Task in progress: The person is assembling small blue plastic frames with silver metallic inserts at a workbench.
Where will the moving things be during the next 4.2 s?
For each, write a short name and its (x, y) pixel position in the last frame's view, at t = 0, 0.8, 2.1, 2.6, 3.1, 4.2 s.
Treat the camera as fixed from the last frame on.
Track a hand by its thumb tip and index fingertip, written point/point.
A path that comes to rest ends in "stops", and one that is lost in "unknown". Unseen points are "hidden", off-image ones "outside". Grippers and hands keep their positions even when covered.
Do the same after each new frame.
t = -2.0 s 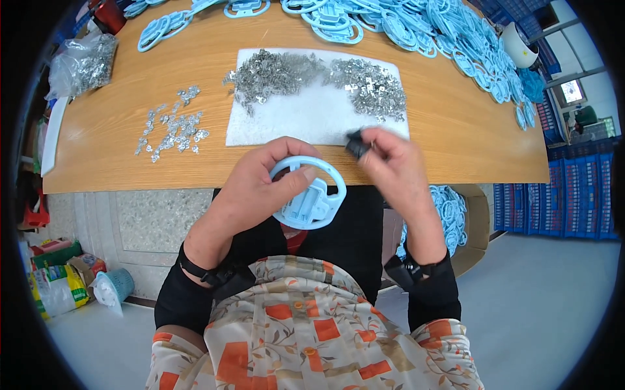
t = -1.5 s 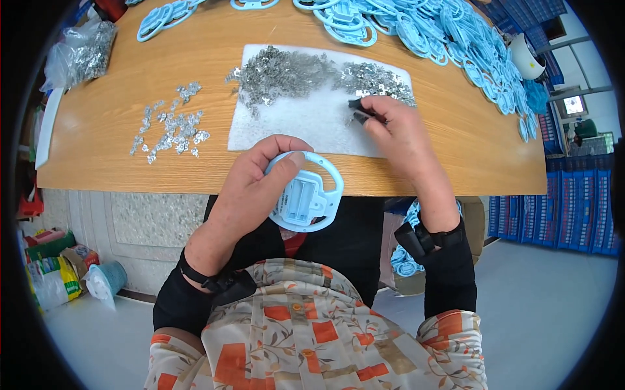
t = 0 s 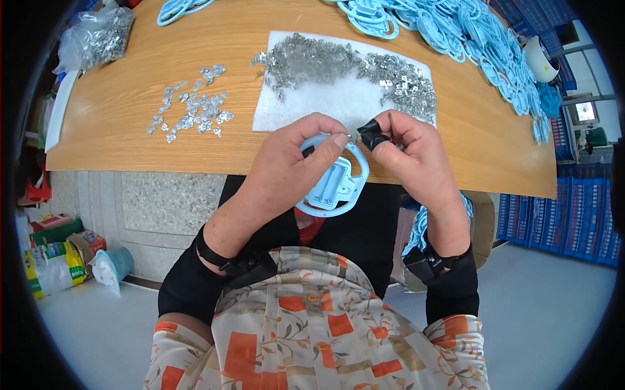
light blue round plastic frame: (330, 176) (314, 161) stops
small thin screwdriver: (394, 142) (344, 149) hidden (343, 151) (340, 141) hidden
left hand: (341, 140)/(341, 140) (307, 113)/(319, 113) stops
right hand: (374, 148)/(372, 140) (346, 153)/(347, 137) (356, 182)/(348, 154) (359, 163)/(351, 145) (368, 149)/(349, 142) (365, 156)/(355, 147)

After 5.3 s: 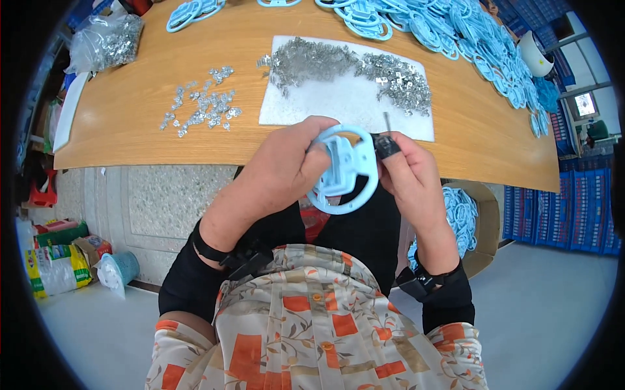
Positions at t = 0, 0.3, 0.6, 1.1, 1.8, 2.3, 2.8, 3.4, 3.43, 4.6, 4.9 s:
light blue round plastic frame: (341, 169) (310, 153) (321, 154) (325, 187) (292, 177) (298, 167) (311, 137) (317, 139) (317, 140) (312, 169) (279, 158)
small thin screwdriver: (389, 129) (373, 154) (354, 182) (369, 162) (344, 103) (348, 107) (380, 101) (349, 128) (347, 127) (386, 137) (344, 151)
small silver metal insert: hidden hidden hidden hidden hidden (316, 123) (354, 113) hidden hidden hidden hidden
left hand: (319, 146)/(338, 126) (317, 137)/(339, 131) (322, 148)/(332, 130) (322, 166)/(330, 154) (284, 136)/(294, 134) (305, 127)/(307, 134) (307, 124)/(306, 110) (312, 127)/(308, 110) (312, 127)/(308, 110) (301, 148)/(314, 127) (270, 128)/(306, 136)
right hand: (380, 149)/(366, 149) (360, 168)/(359, 143) (330, 206)/(347, 162) (355, 179)/(340, 170) (327, 108)/(327, 98) (335, 125)/(327, 118) (366, 124)/(360, 115) (346, 140)/(349, 121) (346, 140)/(349, 121) (346, 145)/(335, 141) (315, 153)/(317, 122)

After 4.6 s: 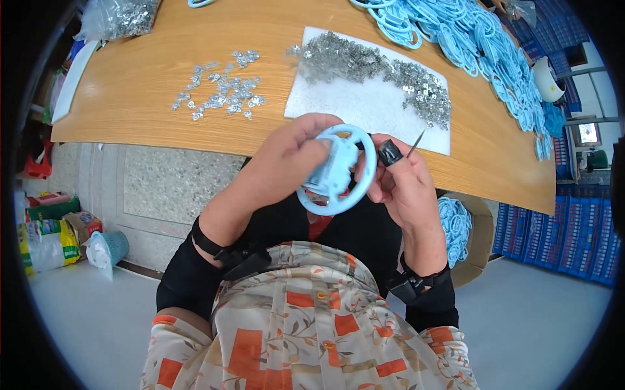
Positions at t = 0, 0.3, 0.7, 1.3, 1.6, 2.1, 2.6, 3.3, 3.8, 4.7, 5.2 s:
light blue round plastic frame: (336, 170) (304, 155) (300, 192) (247, 214) (263, 223) (299, 193) (315, 143) stops
small thin screwdriver: (413, 147) (372, 156) (349, 130) (270, 165) (330, 158) (363, 145) (373, 114) (320, 143) hidden hidden hidden
small silver metal insert: hidden hidden hidden hidden hidden (325, 147) (341, 125) hidden hidden hidden hidden
left hand: (328, 148)/(341, 127) (298, 123)/(335, 136) (297, 160)/(317, 153) (235, 192)/(253, 174) (266, 183)/(284, 172) (316, 157)/(319, 158) (301, 109)/(315, 106) stops
right hand: (373, 150)/(361, 145) (342, 155)/(347, 123) (317, 153)/(314, 132) (286, 168)/(279, 152) (312, 164)/(317, 152) (345, 163)/(343, 144) (353, 134)/(354, 124) (330, 149)/(328, 133) (360, 149)/(351, 124) (351, 150)/(341, 124) (334, 157)/(328, 126)

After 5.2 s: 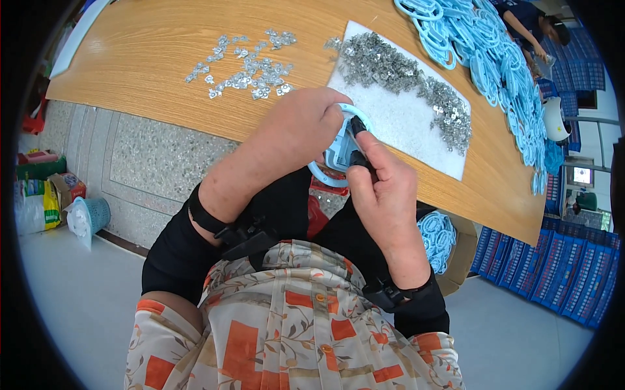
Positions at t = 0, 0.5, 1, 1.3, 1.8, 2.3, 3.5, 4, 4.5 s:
light blue round plastic frame: (342, 146) (345, 146) (345, 146) (343, 147) (343, 147) (342, 148) (344, 147) (341, 146) (364, 185)
small thin screwdriver: hidden hidden (386, 135) (388, 121) (381, 123) (358, 134) hidden hidden (413, 153)
left hand: (338, 110)/(347, 109) (336, 109)/(346, 105) (340, 109)/(348, 108) (338, 109)/(346, 107) (339, 109)/(347, 107) (337, 110)/(347, 105) (337, 109)/(345, 107) (334, 109)/(345, 105) (358, 143)/(374, 140)
right hand: (359, 166)/(359, 133) (376, 162)/(377, 134) (387, 156)/(382, 130) (377, 135)/(371, 124) (370, 142)/(368, 128) (359, 149)/(366, 132) (382, 159)/(377, 143) (381, 151)/(385, 143) (403, 174)/(393, 161)

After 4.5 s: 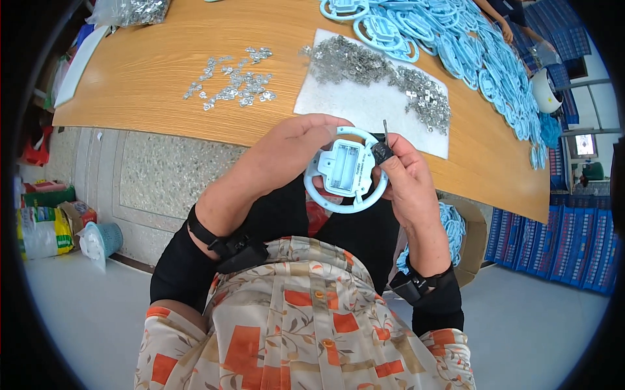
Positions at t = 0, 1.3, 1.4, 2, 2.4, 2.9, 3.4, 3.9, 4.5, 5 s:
light blue round plastic frame: (345, 170) (368, 199) (369, 202) hidden hidden hidden hidden hidden hidden hidden
light blue round plastic frame: hidden hidden hidden hidden hidden hidden (380, 195) (342, 174) (363, 161) (366, 152)
small thin screwdriver: (386, 134) (418, 180) (422, 184) (424, 201) (425, 211) (426, 224) (419, 192) (406, 111) (419, 130) (437, 132)
small silver metal insert: hidden hidden hidden hidden hidden hidden hidden hidden (387, 124) (411, 139)
left hand: (332, 132)/(349, 129) (386, 191)/(402, 217) (391, 196)/(404, 222) (386, 52)/(379, 39) (371, 34)/(387, 11) (433, 19)/outside (394, 182)/(393, 139) (343, 138)/(348, 146) (380, 125)/(377, 131) (372, 117)/(377, 122)
right hand: (378, 154)/(370, 145) (406, 195)/(397, 184) (409, 200)/(399, 188) (454, 237)/(451, 229) (419, 223)/(419, 210) (416, 218)/(422, 206) (396, 202)/(387, 188) (420, 120)/(419, 106) (403, 139)/(407, 126) (416, 148)/(412, 139)

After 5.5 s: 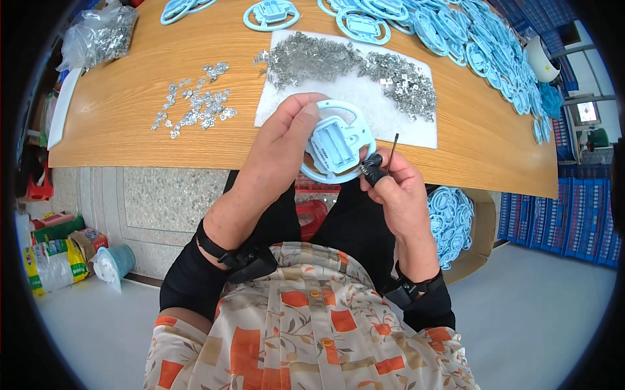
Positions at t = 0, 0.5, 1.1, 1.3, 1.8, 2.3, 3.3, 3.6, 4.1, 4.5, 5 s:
light blue round plastic frame: (335, 141) (336, 137) (325, 164) (322, 164) (341, 116) (337, 146) (338, 142) (339, 165) (316, 173) (301, 198) (249, 216)
small thin screwdriver: (393, 154) (396, 149) (362, 144) (350, 138) (399, 137) (409, 138) (401, 135) (403, 147) (389, 165) (360, 167) (235, 128)
small silver metal insert: (362, 169) (366, 163) (366, 156) (366, 154) (367, 149) (376, 142) hidden hidden hidden hidden hidden
left hand: (314, 109)/(326, 103) (313, 112)/(322, 101) (321, 123)/(330, 128) (322, 125)/(330, 128) (307, 94)/(317, 91) (344, 139)/(342, 125) (338, 128)/(340, 118) (338, 150)/(345, 120) (315, 140)/(338, 133) (296, 180)/(335, 173) (236, 197)/(260, 173)
right hand: (371, 180)/(362, 162) (375, 173)/(364, 156) (358, 163)/(365, 144) (355, 158)/(361, 141) (371, 162)/(369, 145) (387, 157)/(387, 133) (379, 152)/(384, 133) (371, 157)/(363, 152) (351, 174)/(348, 145) (345, 170)/(346, 152) (254, 125)/(256, 120)

